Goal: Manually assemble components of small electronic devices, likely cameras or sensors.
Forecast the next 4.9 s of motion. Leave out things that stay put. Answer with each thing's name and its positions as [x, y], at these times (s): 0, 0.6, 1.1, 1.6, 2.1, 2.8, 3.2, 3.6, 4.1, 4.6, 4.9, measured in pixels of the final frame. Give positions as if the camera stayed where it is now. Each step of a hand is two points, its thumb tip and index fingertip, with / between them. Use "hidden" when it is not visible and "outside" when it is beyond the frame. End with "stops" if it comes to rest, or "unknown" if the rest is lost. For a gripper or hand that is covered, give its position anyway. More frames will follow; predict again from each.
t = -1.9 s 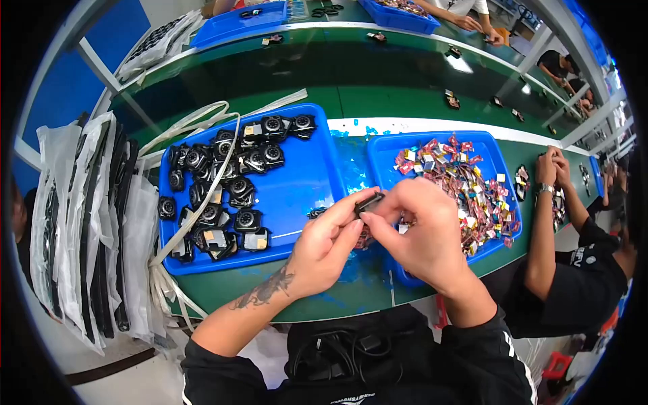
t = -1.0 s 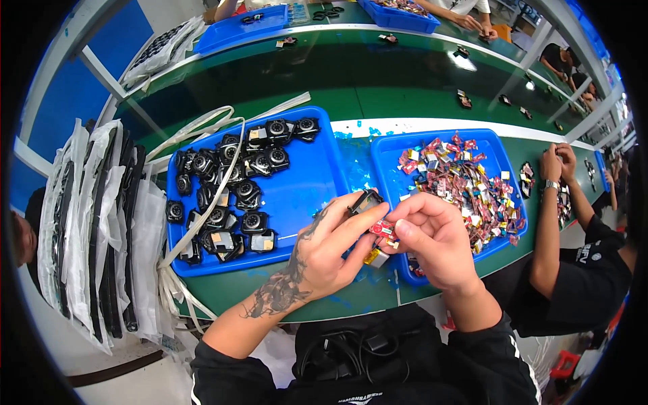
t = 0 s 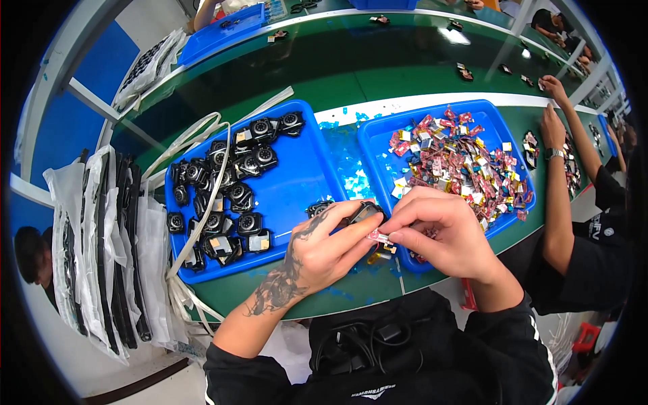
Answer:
black watch-like device housing: [364, 213] [368, 211] [351, 209] [294, 213] [367, 82] [377, 71] stops
red circuit board with battery: [379, 238] [373, 216] [358, 215] [299, 218] [363, 78] [376, 69] stops
black watch-like device housing: hidden hidden hidden hidden hidden [293, 182] [306, 183] [302, 183] [309, 182] [324, 183] [327, 188]
red circuit board with battery: hidden hidden hidden hidden hidden hidden hidden hidden [424, 134] [413, 155] [363, 192]
left hand: [366, 237]/[375, 216] [372, 236]/[377, 222] [371, 230]/[364, 187] [360, 219]/[345, 175] [257, 211]/[242, 186] [288, 172]/[284, 152] [305, 176]/[304, 166] [304, 176]/[307, 162] [314, 184]/[309, 157] [349, 200]/[355, 189] [352, 203]/[356, 199]
right hand: [396, 232]/[395, 229] [385, 230]/[389, 214] [387, 218]/[404, 204] [368, 215]/[376, 198] [362, 92]/[375, 82] [415, 146]/[416, 134] [416, 135]/[416, 125] [419, 143]/[417, 133] [417, 134]/[420, 126] [415, 154]/[417, 150] [364, 221]/[363, 203]

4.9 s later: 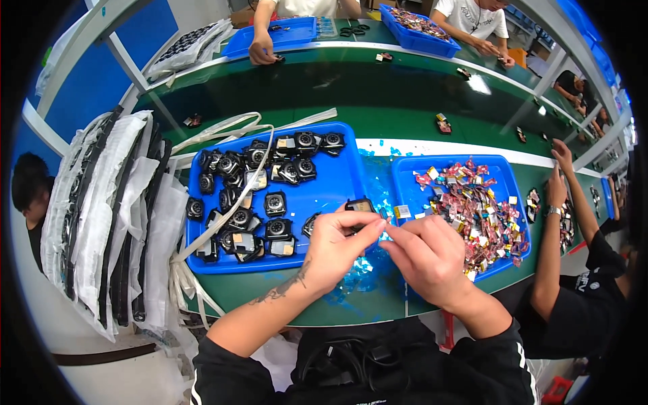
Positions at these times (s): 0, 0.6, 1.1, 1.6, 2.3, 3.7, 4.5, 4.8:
black watch-like device housing: [359, 210] [368, 221] [368, 221] [382, 215] [389, 216] [401, 227] [395, 233] [398, 227]
red circuit board with battery: [393, 220] [391, 236] [390, 231] [388, 230] [386, 231] [415, 239] [400, 238] [404, 239]
left hand: [380, 227]/[382, 225] [389, 245]/[388, 237] [387, 240]/[390, 236] [375, 228]/[381, 192] [379, 236]/[385, 200] [385, 250]/[392, 238] [385, 249]/[400, 221] [388, 243]/[395, 205]
right hand: [389, 245]/[395, 229] [395, 233]/[400, 224] [407, 237]/[403, 222] [396, 234]/[395, 222] [389, 228]/[395, 222] [413, 243]/[413, 234] [405, 241]/[416, 222] [401, 235]/[411, 213]

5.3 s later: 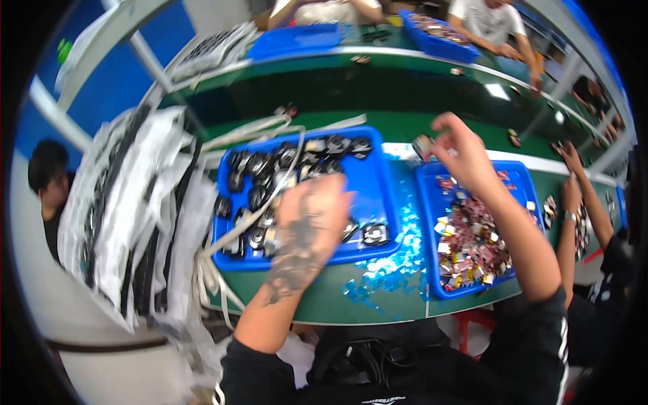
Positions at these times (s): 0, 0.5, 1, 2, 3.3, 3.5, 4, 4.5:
black watch-like device housing: [423, 147] [472, 133] stops
red circuit board with battery: [427, 153] [470, 131] stops
black watch-like device housing: hidden hidden [366, 206] [385, 247] [381, 234] [391, 217] [404, 221] [407, 224]
red circuit board with battery: hidden hidden [438, 186] [404, 227] [410, 234] [419, 242] [402, 248] [406, 244]
left hand: [354, 203]/[341, 190] [296, 202]/[291, 186] [363, 199]/[363, 185] [399, 249]/[412, 243] [405, 242]/[407, 222] [392, 233]/[387, 182] [400, 243]/[408, 202] [403, 246]/[415, 207]
right hand: [431, 155]/[435, 133] [440, 129]/[447, 117] [445, 191]/[448, 181] [411, 226]/[409, 219] [418, 232]/[416, 223] [426, 232]/[425, 225] [412, 236]/[414, 228] [408, 236]/[419, 234]

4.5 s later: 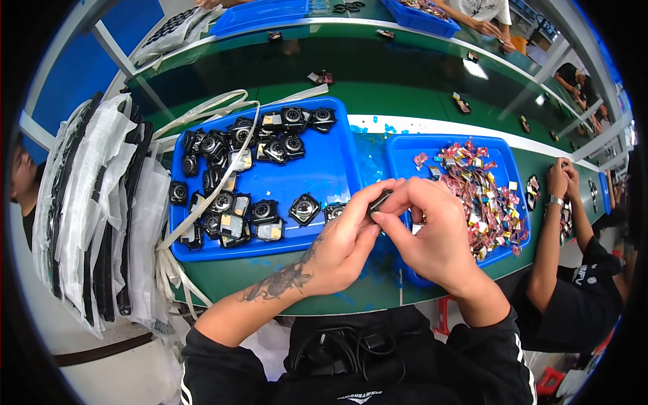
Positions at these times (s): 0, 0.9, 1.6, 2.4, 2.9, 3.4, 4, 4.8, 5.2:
black watch-like device housing: [380, 201] [381, 204] [391, 207] [389, 215] [398, 211] [378, 211] [421, 99] [465, 96] [465, 96]
red circuit board with battery: [379, 225] [403, 229] [401, 223] [392, 223] [399, 223] [376, 220] [418, 97] [465, 96] [465, 96]
black watch-like device housing: [305, 209] [305, 209] [305, 209] [305, 209] [305, 209] [305, 209] [304, 220] [391, 194] [354, 195]
left hand: [375, 227]/[389, 183] [374, 227]/[386, 207] [383, 236]/[391, 212] [383, 234]/[391, 195] [386, 232]/[392, 189] [378, 226]/[377, 187] [316, 225]/[299, 200] [368, 233]/[377, 210] [349, 196]/[354, 187]
right hand: [382, 216]/[394, 213] [408, 223]/[400, 218] [400, 229]/[405, 211] [394, 222]/[418, 218] [400, 224]/[426, 214] [385, 222]/[395, 195] [417, 105]/[427, 97] [383, 203]/[376, 200] [434, 159]/[432, 154]

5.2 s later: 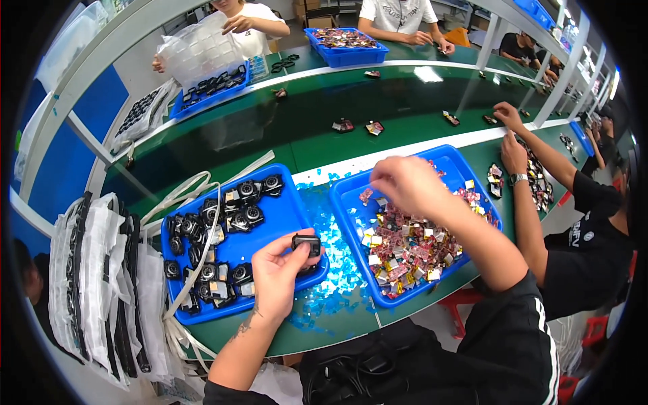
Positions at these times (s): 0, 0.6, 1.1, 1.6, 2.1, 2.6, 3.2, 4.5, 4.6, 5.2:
black watch-like device housing: [306, 245] [287, 242] [314, 257] [306, 256] [316, 251] [322, 241] [327, 245] [329, 250] [333, 254] [334, 254]
red circuit board with battery: [367, 194] [372, 205] [345, 253] [335, 247] [344, 258] [334, 257] [338, 265] [346, 264] [347, 265] [340, 259]
left hand: [304, 246]/[308, 237] [291, 237]/[282, 214] [341, 266]/[340, 255] [330, 256]/[332, 249] [329, 259]/[334, 237] [324, 259]/[324, 223] [329, 267]/[334, 230] [330, 275]/[342, 260] [331, 276]/[346, 260] [334, 268]/[343, 236]
right hand: [376, 191]/[375, 186] [383, 195]/[380, 192] [344, 249]/[347, 242] [344, 255]/[343, 254] [351, 249]/[346, 243] [334, 253]/[330, 244] [332, 256]/[336, 251] [356, 271]/[351, 257] [354, 267]/[350, 250] [345, 258]/[353, 240]

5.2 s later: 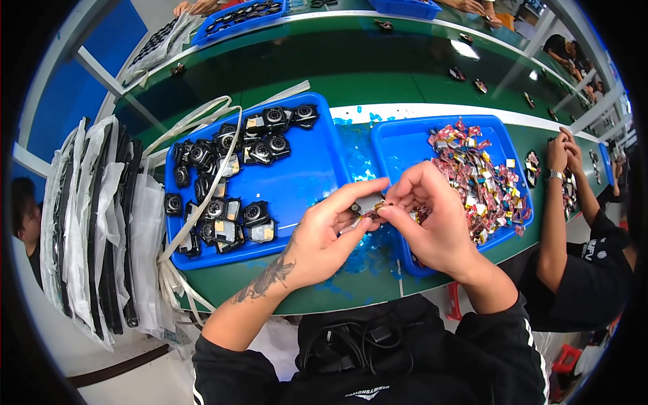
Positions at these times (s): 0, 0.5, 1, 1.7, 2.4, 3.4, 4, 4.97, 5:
black watch-like device housing: [369, 206] [366, 200] [358, 151] [404, 87] stops
red circuit board with battery: [374, 213] [356, 215] [358, 160] [401, 85] stops
blue tray of red circuit boards: [453, 188] [453, 188] [453, 188] [453, 188] [454, 187] [453, 189] [448, 188] [462, 177] [462, 177]
left hand: [368, 223]/[385, 186] [366, 215]/[345, 156] [350, 209]/[324, 159] [264, 208]/[270, 156] [311, 199]/[309, 158] [290, 227]/[271, 181] [416, 290]/[401, 282] [297, 195]/[291, 159] [293, 198]/[289, 163]
right hand: [383, 212]/[398, 193] [381, 208]/[382, 181] [367, 150]/[365, 126] [418, 85]/[420, 71] [522, 230]/[528, 222] [435, 174]/[430, 143] [454, 277]/[471, 249] [473, 220]/[476, 217] [475, 213]/[478, 209]

